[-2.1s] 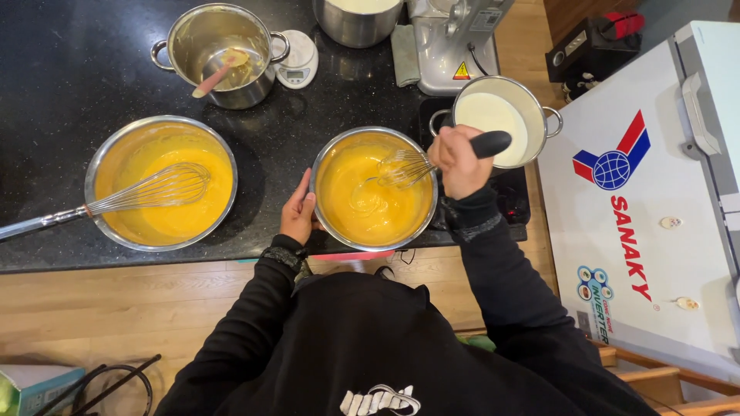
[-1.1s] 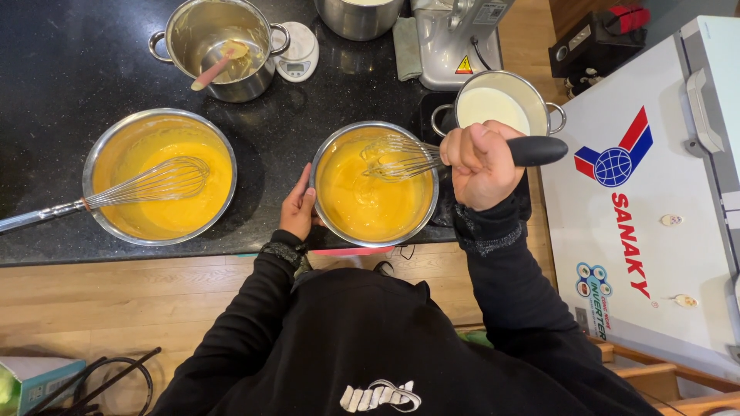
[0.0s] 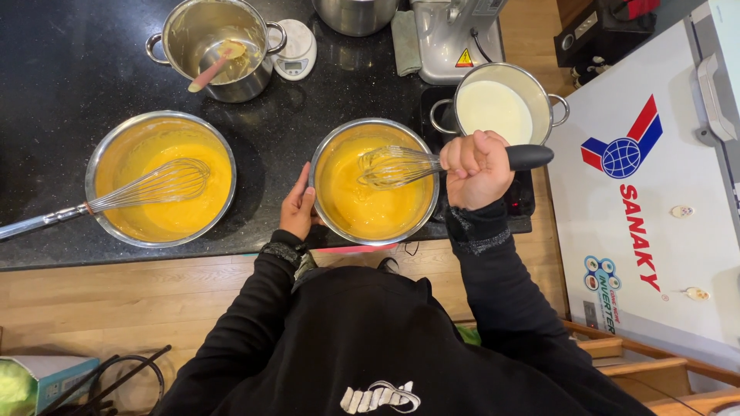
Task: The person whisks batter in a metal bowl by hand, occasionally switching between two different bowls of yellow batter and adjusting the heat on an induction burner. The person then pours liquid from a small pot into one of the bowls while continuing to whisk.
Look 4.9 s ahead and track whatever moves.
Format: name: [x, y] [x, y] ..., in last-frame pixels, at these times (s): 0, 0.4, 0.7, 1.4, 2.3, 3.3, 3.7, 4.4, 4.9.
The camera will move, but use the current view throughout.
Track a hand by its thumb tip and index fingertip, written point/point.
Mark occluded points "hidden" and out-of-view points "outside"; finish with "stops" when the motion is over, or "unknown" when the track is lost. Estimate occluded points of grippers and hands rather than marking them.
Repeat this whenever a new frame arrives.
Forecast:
black-handled wire whisk: [451, 162] [444, 167] [424, 167] [384, 174] [426, 161] [430, 163] [427, 165] [395, 142] [349, 165]
right hand: [474, 136]/[484, 168] [460, 146]/[464, 175] [435, 146]/[434, 168] [383, 151]/[391, 171] [418, 138]/[442, 181] [427, 142]/[448, 181] [424, 143]/[444, 181] [388, 112]/[397, 116] [326, 162]/[341, 180]

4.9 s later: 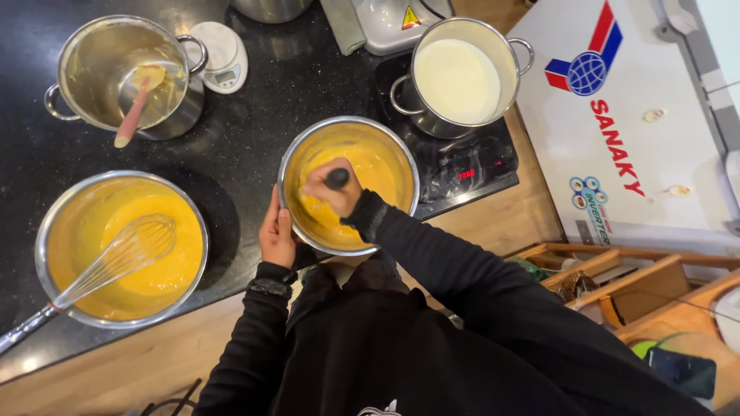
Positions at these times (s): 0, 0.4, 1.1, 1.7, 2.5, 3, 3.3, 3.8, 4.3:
black-handled wire whisk: [324, 183] [401, 191] [346, 162] [404, 150] [391, 132] [353, 173] [383, 153] [392, 145] [371, 157]
left hand: [277, 209]/[268, 189] [278, 205]/[265, 178] [267, 222]/[248, 207] [285, 223]/[265, 205] [276, 206]/[262, 185] [268, 211]/[250, 193] [277, 214]/[254, 195] [379, 234]/[416, 197] [376, 250]/[400, 205]
right hand: [299, 186]/[321, 200] [399, 165]/[411, 183] [337, 138]/[352, 160] [399, 112]/[412, 123] [385, 97]/[389, 134] [333, 153]/[365, 164] [371, 127]/[393, 147] [357, 141]/[383, 165] [362, 136]/[373, 154]

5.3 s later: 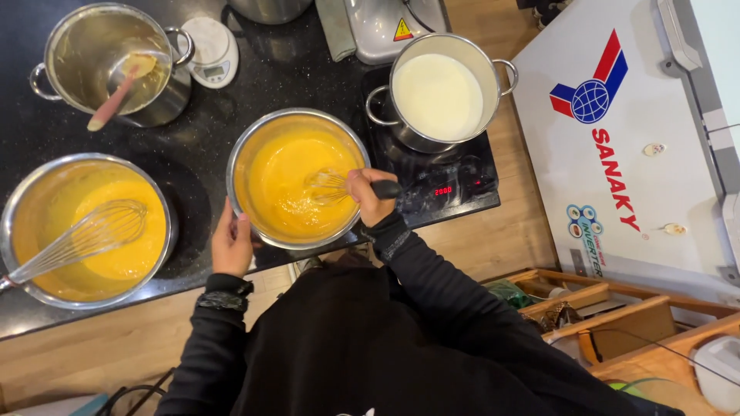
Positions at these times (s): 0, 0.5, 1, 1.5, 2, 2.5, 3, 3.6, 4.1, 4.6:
black-handled wire whisk: [351, 187] [319, 165] [348, 182] [316, 144] [345, 175] [304, 156] [355, 157] [311, 183] [353, 197] [365, 208]
right hand: [348, 174]/[358, 201] [322, 139]/[335, 163] [345, 161]/[359, 172] [315, 118]/[326, 134] [337, 161]/[351, 174] [299, 132]/[319, 148] [343, 130]/[354, 149] [305, 159]/[323, 171] [346, 178]/[356, 205] [367, 190]/[376, 223]

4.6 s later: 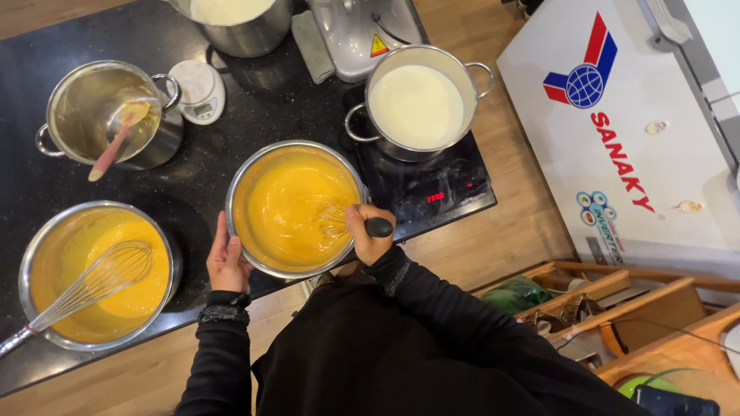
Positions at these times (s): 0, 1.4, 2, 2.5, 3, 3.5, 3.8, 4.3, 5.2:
black-handled wire whisk: [353, 223] [369, 226] [368, 224] stops
left hand: [234, 239]/[217, 218] [204, 239]/[209, 234] [221, 232]/[218, 223] [231, 235]/[227, 228] [235, 234]/[233, 223] [237, 235]/[233, 225] [237, 234]/[233, 224] [234, 237]/[231, 232] [336, 106]/[340, 123]
right hand: [349, 206]/[362, 238] [369, 220]/[388, 240] [367, 220]/[378, 238] [382, 218]/[387, 228] [381, 235]/[388, 223] [417, 219]/[420, 207] [446, 216]/[450, 208] [455, 219]/[457, 214] [478, 63]/[470, 78]

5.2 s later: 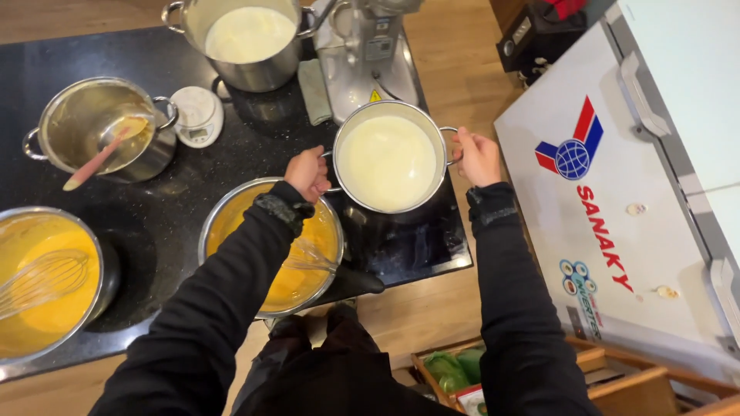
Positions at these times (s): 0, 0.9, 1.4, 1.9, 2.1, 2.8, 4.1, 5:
black-handled wire whisk: [331, 268] [331, 268] [331, 268] [322, 236] [314, 240] [323, 226] [283, 217] [272, 222]
small two-handled steel pot of milk: [390, 157] [208, 197] [189, 205] [190, 211] [196, 215] [204, 223] [140, 239] [103, 249]
left hand: [322, 146]/[323, 163] [136, 216]/[141, 234] [130, 241]/[134, 259] [132, 245]/[136, 268] [135, 246]/[143, 269] [150, 248]/[158, 270] [79, 274]/[87, 308] [40, 289]/[46, 326]
right hand: [461, 128]/[453, 140] [269, 135]/[270, 141] [326, 219]/[346, 220] [342, 207]/[350, 214] [328, 204]/[345, 229] [339, 190]/[350, 215] [283, 192]/[304, 205] [268, 197]/[285, 206]

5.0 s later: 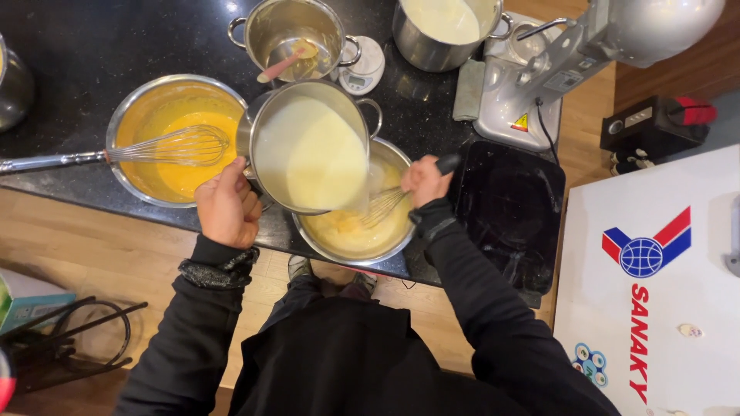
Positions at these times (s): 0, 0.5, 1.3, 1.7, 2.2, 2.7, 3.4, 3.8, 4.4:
small two-handled steel pot of milk: [308, 147] [306, 143] [306, 142] [305, 141] [303, 137] [300, 138] [295, 133] stops
left hand: [242, 155]/[237, 188] [239, 150]/[236, 185] [239, 149]/[236, 182] [241, 146]/[234, 183] [235, 144]/[234, 180] [233, 143]/[231, 179] [231, 140]/[230, 176] [231, 140]/[232, 173] [237, 141]/[238, 173]
right hand: [415, 164]/[426, 179] [408, 167]/[418, 184] [425, 160]/[428, 172] [399, 173]/[412, 188] [422, 156]/[423, 166] [443, 160]/[431, 169] [427, 158]/[436, 172] [415, 155]/[421, 161] [430, 157]/[422, 169]

